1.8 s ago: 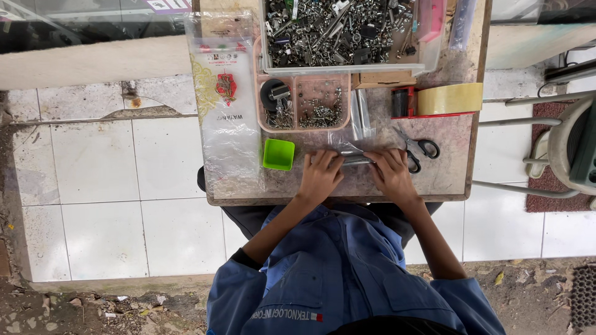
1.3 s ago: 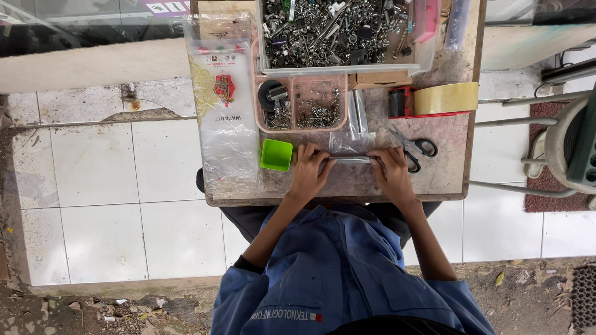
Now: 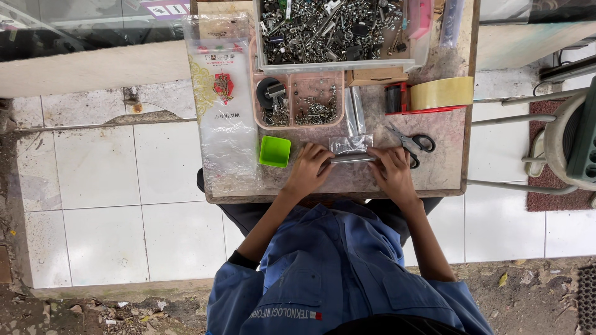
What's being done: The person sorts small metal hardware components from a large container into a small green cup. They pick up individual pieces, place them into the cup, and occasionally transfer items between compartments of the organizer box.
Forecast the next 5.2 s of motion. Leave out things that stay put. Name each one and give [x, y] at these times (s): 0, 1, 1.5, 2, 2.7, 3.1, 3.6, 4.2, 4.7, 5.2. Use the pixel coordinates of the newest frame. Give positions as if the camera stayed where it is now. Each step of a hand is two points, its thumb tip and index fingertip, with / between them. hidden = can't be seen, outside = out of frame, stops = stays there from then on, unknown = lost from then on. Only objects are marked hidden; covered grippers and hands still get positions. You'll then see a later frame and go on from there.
small clear plastic bag: [352, 155] [356, 154] [353, 155] [351, 155] [350, 155] [347, 158] [326, 151] [327, 148] hidden hidden
left hand: [332, 164]/[334, 157] [347, 166]/[346, 163] [335, 159]/[339, 154] [335, 156]/[329, 156] [337, 159]/[332, 153] [336, 166]/[331, 161] [321, 160]/[321, 159] [323, 161]/[326, 160] [320, 162]/[323, 166] [320, 161]/[321, 165]
right hand: [370, 162]/[369, 150] [367, 160]/[362, 158] [369, 158]/[365, 147] [368, 154]/[365, 149] [362, 154]/[364, 139] [361, 156]/[361, 149] [337, 142]/[335, 146] [330, 134]/[330, 131] [304, 132]/[303, 130] [298, 131]/[302, 129]

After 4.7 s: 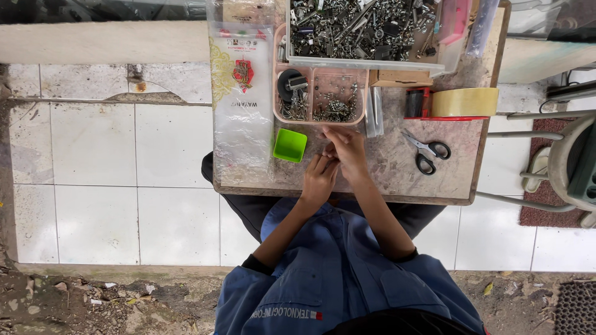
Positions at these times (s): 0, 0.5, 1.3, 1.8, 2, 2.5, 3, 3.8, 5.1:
small clear plastic bag: hidden hidden hidden [339, 154] [342, 145] [345, 145] [347, 144] [347, 141] [369, 167]
left hand: [336, 160]/[338, 164] [336, 160]/[336, 164] [336, 160]/[336, 166] [336, 158]/[339, 158] [333, 159]/[337, 156] [335, 159]/[339, 156] [335, 159]/[342, 148] [334, 152]/[338, 148] [365, 183]/[365, 195]
right hand: [324, 129]/[322, 126] [318, 127]/[321, 125] [323, 125]/[324, 121] [336, 132]/[338, 133] [350, 146]/[350, 145] [348, 156]/[346, 155] [350, 157]/[347, 156] [357, 157]/[344, 150] [361, 167]/[366, 173]

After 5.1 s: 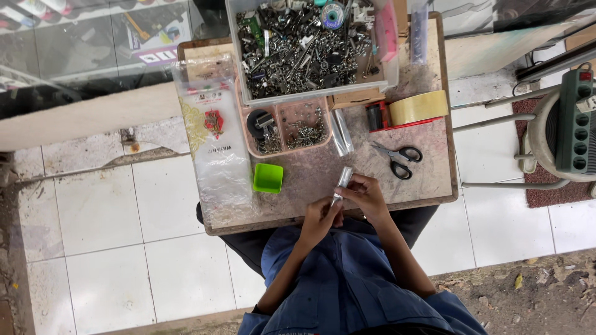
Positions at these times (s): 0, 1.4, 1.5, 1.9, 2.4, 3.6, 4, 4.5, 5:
small clear plastic bag: [343, 184] [354, 127] [352, 125] [350, 126] [346, 132] stops
small green cup: [267, 178] [267, 178] [267, 178] [267, 178] [267, 178] [267, 178] [298, 169] [303, 174] [303, 180]
clump of small metal screws: [306, 136] [306, 136] [306, 136] [306, 136] [306, 136] [304, 130] [311, 137] [302, 159] [298, 157]
left hand: [342, 200]/[345, 212] [358, 199]/[356, 196] [358, 200]/[356, 197] [358, 200]/[354, 195] [354, 203]/[354, 201] [291, 191]/[258, 186] [308, 179]/[285, 166] [303, 165]/[294, 150] [297, 164]/[289, 143]
right hand: [335, 186]/[341, 191] [353, 134]/[357, 128] [353, 134]/[355, 127] [351, 131]/[354, 127] [361, 139]/[358, 130] [309, 130]/[305, 119] [324, 137]/[325, 130] [308, 162]/[312, 155] [305, 163]/[310, 154]

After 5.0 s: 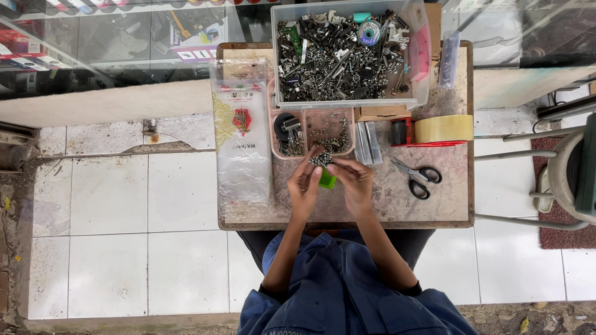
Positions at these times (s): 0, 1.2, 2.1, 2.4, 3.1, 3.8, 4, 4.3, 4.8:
clump of small metal screws: [321, 159] [314, 164] [297, 168] stops
left hand: [320, 166]/[315, 145] [311, 171]/[314, 168] [295, 174]/[296, 173] [296, 177]/[295, 172] [300, 178]/[298, 173] [301, 179]/[299, 175] [298, 178]/[296, 174] stops
right hand: [327, 166]/[333, 158] [323, 170]/[326, 163] [319, 176]/[319, 175] [317, 175]/[317, 173] [303, 174]/[303, 172] [301, 177]/[304, 179] [302, 181]/[305, 183] [317, 171]/[318, 167] [393, 75]/[388, 74]

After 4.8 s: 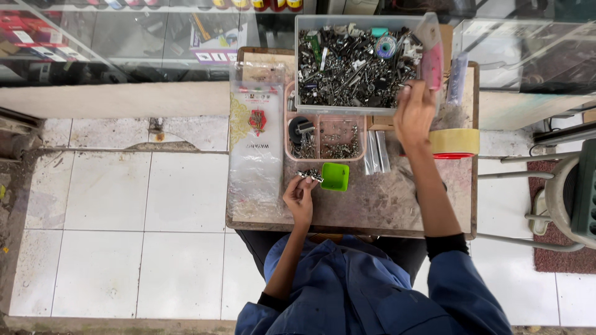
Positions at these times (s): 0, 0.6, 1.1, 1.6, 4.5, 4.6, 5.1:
large clear bin of hardware: [367, 65] [373, 58] [381, 62] [383, 63] [383, 76] stops
right hand: [408, 89]/[403, 88] [413, 79]/[416, 75] [422, 88]/[426, 83] [424, 91]/[421, 89] [348, 175]/[346, 171] [334, 173]/[329, 168] [327, 173]/[323, 170]

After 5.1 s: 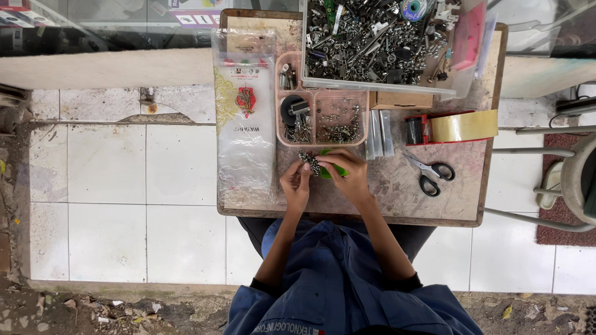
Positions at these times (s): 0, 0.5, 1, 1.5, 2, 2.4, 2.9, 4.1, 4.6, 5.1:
clump of small metal screws: [310, 163] [313, 165] [312, 166] [321, 180] [329, 195] [328, 194] [325, 182] [315, 169] [323, 174] [327, 178]
left hand: [306, 164]/[310, 161] [306, 165]/[312, 165] [306, 165]/[310, 157] [319, 178]/[327, 172] [333, 190]/[340, 187] [331, 189]/[338, 183] [326, 179]/[331, 175] [311, 168]/[319, 159] [319, 173]/[321, 165] [327, 177]/[327, 169]
right hand: [321, 159]/[316, 157] [333, 160]/[330, 161] [344, 158]/[346, 158] [342, 162]/[338, 158] [336, 183]/[332, 180] [332, 182]/[329, 181] [343, 165]/[339, 165] [338, 172]/[334, 171] [338, 167]/[337, 167] [326, 173]/[329, 174]

